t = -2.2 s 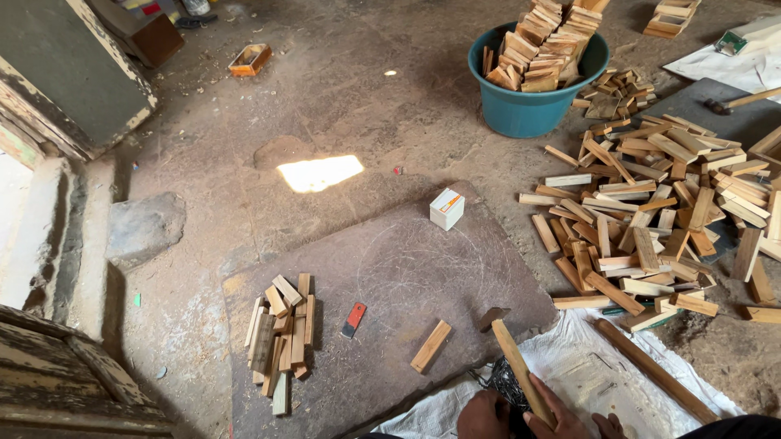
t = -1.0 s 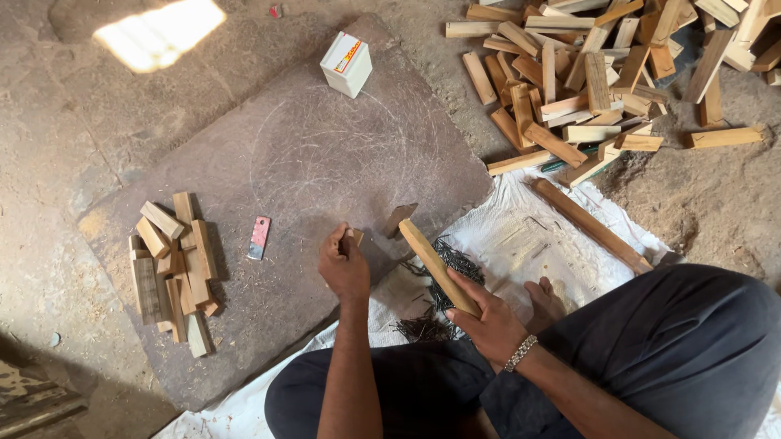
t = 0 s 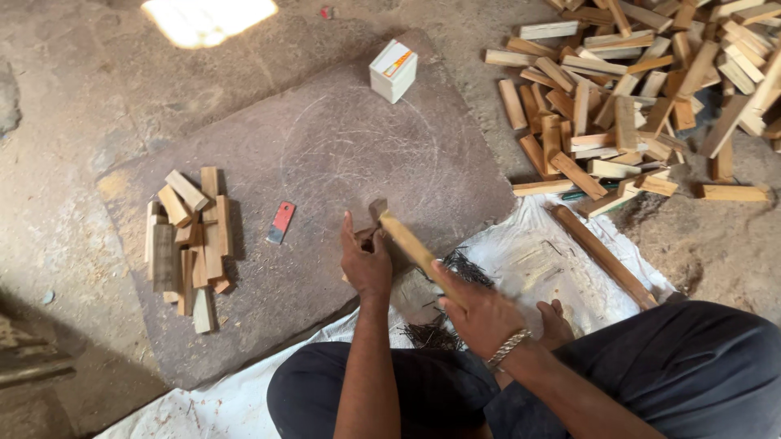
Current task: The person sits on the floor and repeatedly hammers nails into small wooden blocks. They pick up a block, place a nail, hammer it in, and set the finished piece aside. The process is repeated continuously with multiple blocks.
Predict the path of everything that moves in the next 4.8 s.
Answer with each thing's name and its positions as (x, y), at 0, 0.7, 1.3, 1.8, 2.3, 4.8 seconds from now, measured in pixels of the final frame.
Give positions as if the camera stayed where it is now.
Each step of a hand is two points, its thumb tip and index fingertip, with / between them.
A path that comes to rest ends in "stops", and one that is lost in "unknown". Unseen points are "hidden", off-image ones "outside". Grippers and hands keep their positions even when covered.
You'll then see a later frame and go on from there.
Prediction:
wooden-handled hammer: (412, 248) (407, 235) (448, 272) (445, 271) (449, 277) hidden
small light-brown wooden block: (362, 256) (362, 252) (369, 258) (420, 204) (443, 228) (393, 243)
left hand: (379, 233)/(344, 212) (374, 239)/(335, 214) (374, 223)/(353, 210) (408, 201)/(405, 205) (439, 232)/(426, 217) unknown
right hand: (442, 301)/(437, 261) (439, 301)/(442, 263) (459, 325)/(468, 287) (448, 309)/(452, 278) (449, 293)/(452, 286) unknown

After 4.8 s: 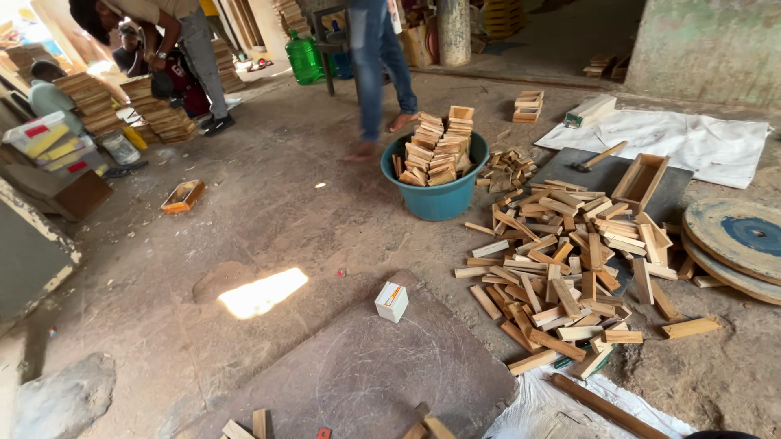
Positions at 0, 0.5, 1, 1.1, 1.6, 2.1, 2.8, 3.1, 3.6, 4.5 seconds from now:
wooden-handled hammer: hidden hidden outside outside outside outside outside outside (452, 437) outside
small light-brown wooden block: (414, 433) (414, 433) (414, 433) (414, 433) (423, 434) (417, 436) outside outside stops

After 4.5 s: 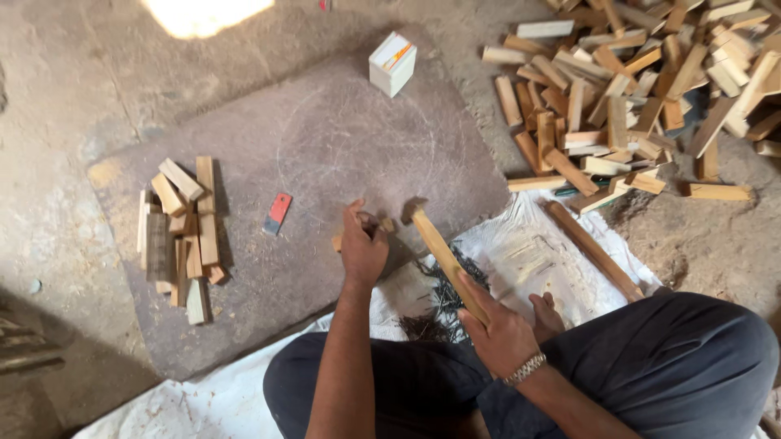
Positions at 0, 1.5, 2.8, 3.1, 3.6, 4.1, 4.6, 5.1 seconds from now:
wooden-handled hammer: (438, 250) (443, 243) (452, 256) (456, 262) (453, 260) (454, 263) (446, 255) (427, 234)
left hand: (380, 227)/(363, 199) (450, 305)/(440, 295) (454, 287)/(459, 285) (421, 277)/(423, 270) (381, 214)/(381, 208) (383, 217)/(383, 211) (390, 221)/(386, 209) (390, 221)/(364, 192)
right hand: (463, 316)/(466, 274) (455, 298)/(467, 255) (458, 301)/(467, 265) (465, 313)/(475, 275) (464, 313)/(475, 274) (465, 316)/(477, 278) (466, 314)/(474, 266) (449, 290)/(449, 245)

